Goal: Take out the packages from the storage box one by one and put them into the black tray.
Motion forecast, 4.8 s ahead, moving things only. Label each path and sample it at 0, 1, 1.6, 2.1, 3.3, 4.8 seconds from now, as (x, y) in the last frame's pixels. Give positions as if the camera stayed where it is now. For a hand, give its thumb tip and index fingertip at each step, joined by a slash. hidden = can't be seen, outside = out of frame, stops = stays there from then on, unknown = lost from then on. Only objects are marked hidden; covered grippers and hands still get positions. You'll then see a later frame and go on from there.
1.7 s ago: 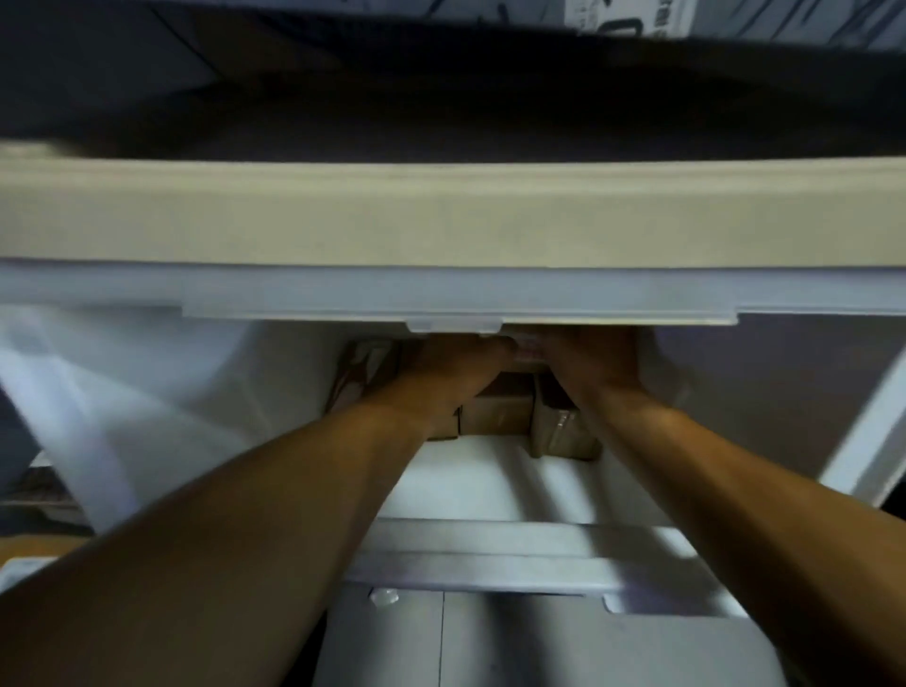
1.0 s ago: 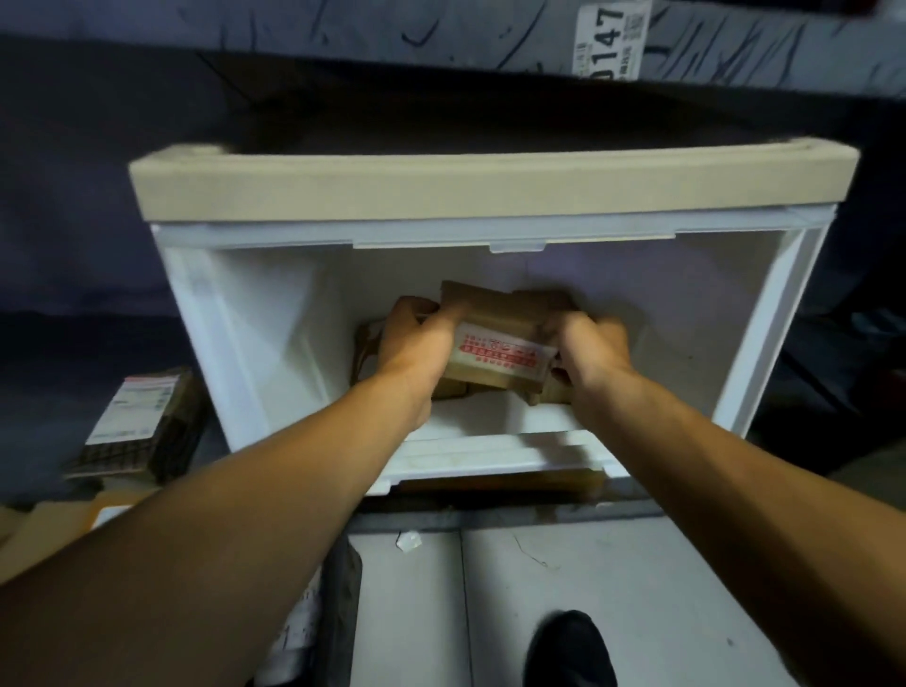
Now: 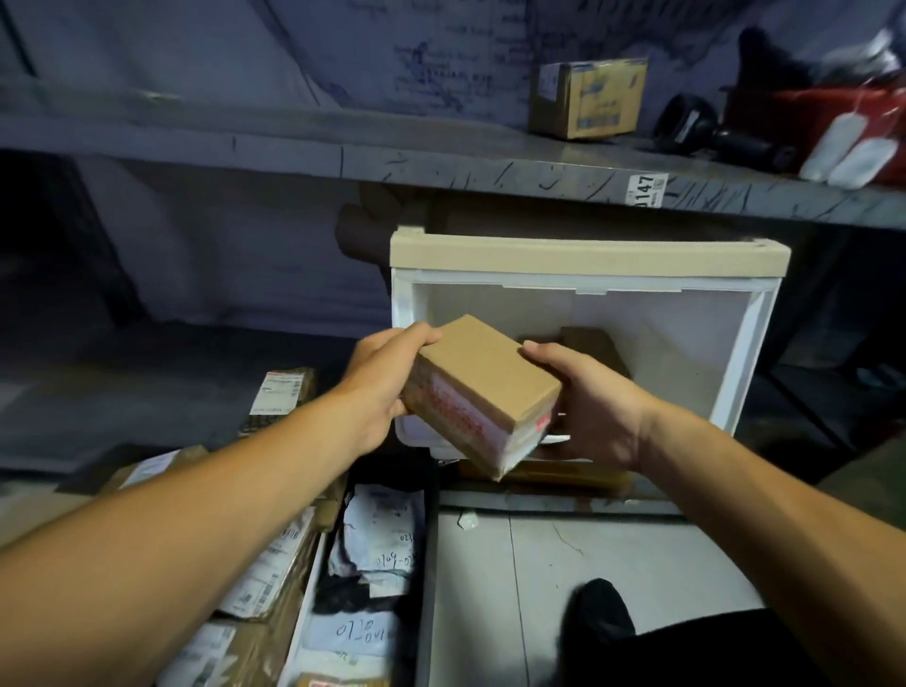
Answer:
small cardboard box with red-and-white tape: (478, 394) (493, 397) (509, 368) (490, 376) (529, 394) (38, 555)
left hand: (437, 333)/(443, 344) (458, 348)/(466, 369) (470, 339)/(471, 346) (451, 334)/(468, 365) (495, 370)/(504, 391) outside/(21, 531)
right hand: (522, 352)/(504, 384) (542, 346)/(519, 380) (555, 339)/(523, 383) (537, 345)/(518, 359) (554, 346)/(534, 367) (85, 507)/(93, 511)

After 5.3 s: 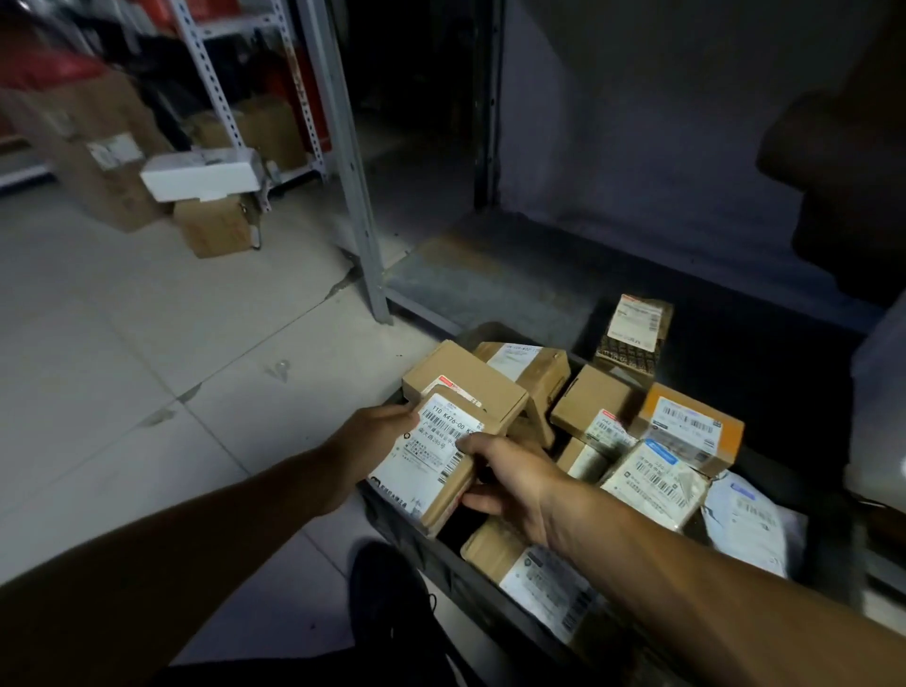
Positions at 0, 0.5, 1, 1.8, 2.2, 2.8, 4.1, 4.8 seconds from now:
left hand: (413, 415)/(427, 428) (409, 415)/(421, 431) (408, 410)/(417, 426) (502, 402)/(488, 329) (707, 422)/(702, 321) outside outside outside
right hand: (459, 443)/(462, 437) (446, 443)/(445, 443) (443, 439)/(445, 439) (523, 435)/(548, 368) (773, 453)/(803, 360) outside outside outside

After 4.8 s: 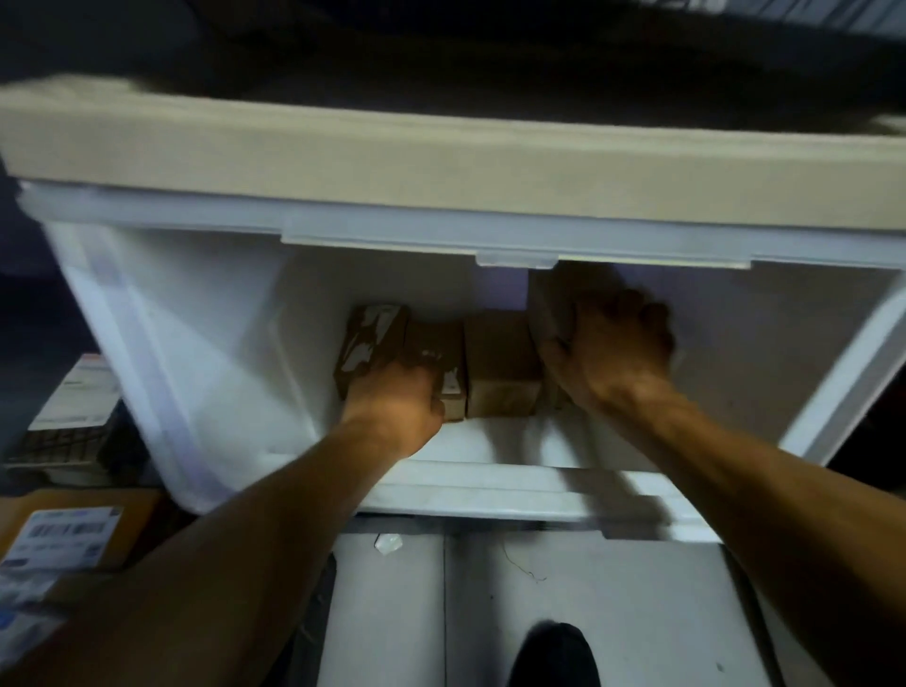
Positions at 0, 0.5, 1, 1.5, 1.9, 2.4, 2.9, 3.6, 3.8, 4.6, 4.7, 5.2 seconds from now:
larger cardboard box with blue-marked, handwritten label: (578, 329) (513, 336) (408, 460) (372, 472) (388, 472) (320, 469) (345, 517) (396, 480) (391, 486) (374, 438) (373, 435) (424, 537)
left hand: (435, 393)/(427, 377) (430, 373)/(429, 330) (322, 456)/(284, 307) (220, 464)/(277, 403) (190, 399)/(275, 420) (259, 402)/(301, 425) (262, 403)/(298, 470) (230, 401)/(304, 477) (186, 368)/(315, 483) (290, 440)/(326, 464) (288, 434)/(328, 461) (358, 548)/(337, 463)
right hand: (547, 342)/(587, 308) (521, 350)/(556, 286) (486, 435)/(469, 398) (497, 373)/(442, 404) (490, 361)/(462, 410) (396, 429)/(391, 502) (457, 365)/(462, 396) (513, 369)/(490, 432) (507, 366)/(487, 440) (498, 352)/(466, 389) (495, 347)/(461, 384) (513, 383)/(529, 451)

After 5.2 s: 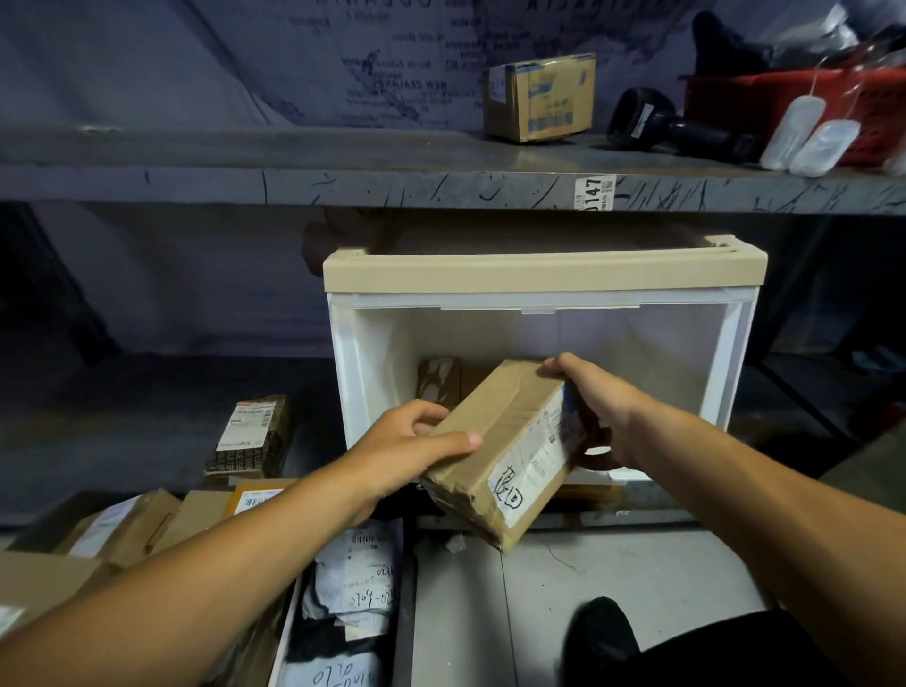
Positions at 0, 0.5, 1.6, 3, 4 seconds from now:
larger cardboard box with blue-marked, handwritten label: (504, 450) (493, 436) (425, 489) (113, 537) (153, 550)
left hand: (481, 437)/(458, 416) (487, 442)/(452, 397) (393, 457)/(414, 470) (20, 494)/(52, 509) (78, 507)/(95, 528)
right hand: (541, 369)/(552, 403) (522, 349)/(514, 382) (444, 446)/(442, 447) (109, 512)/(107, 513) (135, 534)/(137, 529)

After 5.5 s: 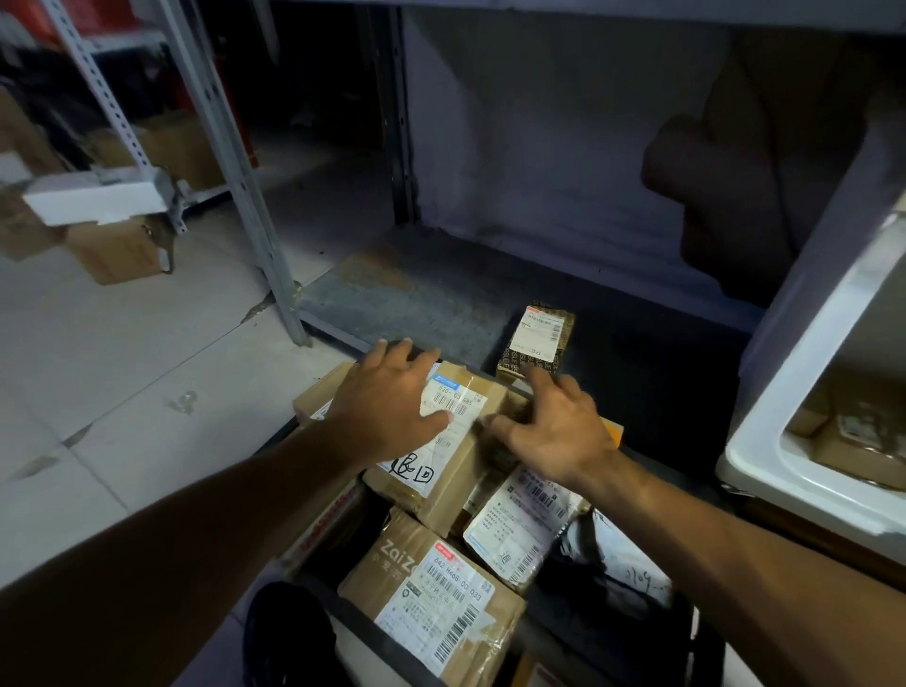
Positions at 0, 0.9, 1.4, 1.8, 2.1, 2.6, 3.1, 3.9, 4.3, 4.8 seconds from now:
small brown cardboard box with white label: outside outside outside outside outside outside outside (885, 480) outside outside
left hand: (452, 412)/(435, 345) (789, 486)/(790, 387) outside outside outside outside outside outside outside outside
right hand: (484, 414)/(521, 361) outside outside outside outside outside outside outside outside outside

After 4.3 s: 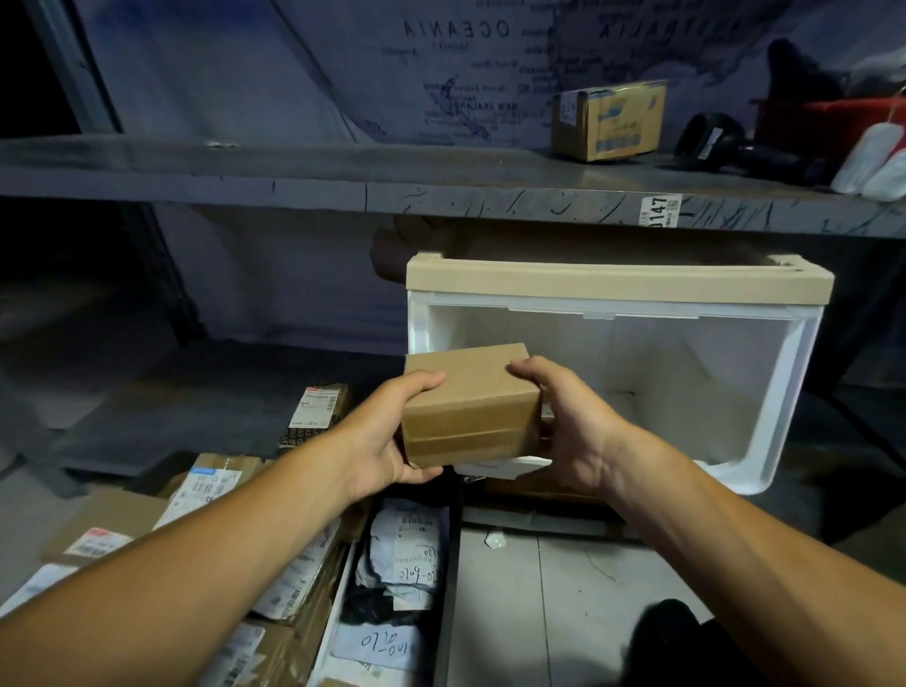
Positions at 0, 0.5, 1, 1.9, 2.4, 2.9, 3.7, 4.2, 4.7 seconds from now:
small brown cardboard box with white label: (470, 405) (482, 405) (471, 429) (482, 412) (480, 407) (479, 424) (442, 429) (355, 432) (270, 508)
left hand: (449, 380)/(453, 400) (461, 372)/(459, 400) (455, 391)/(459, 401) (450, 369)/(458, 392) (466, 396)/(466, 382) (461, 399)/(468, 385) (433, 394)/(436, 391) (337, 382)/(352, 385) (256, 460)/(261, 470)
right hand: (508, 367)/(496, 397) (502, 381)/(489, 407) (518, 372)/(513, 401) (526, 357)/(520, 391) (543, 359)/(518, 420) (482, 391)/(474, 402) (477, 402)/(465, 411) (395, 392)/(388, 401) (302, 472)/(303, 477)

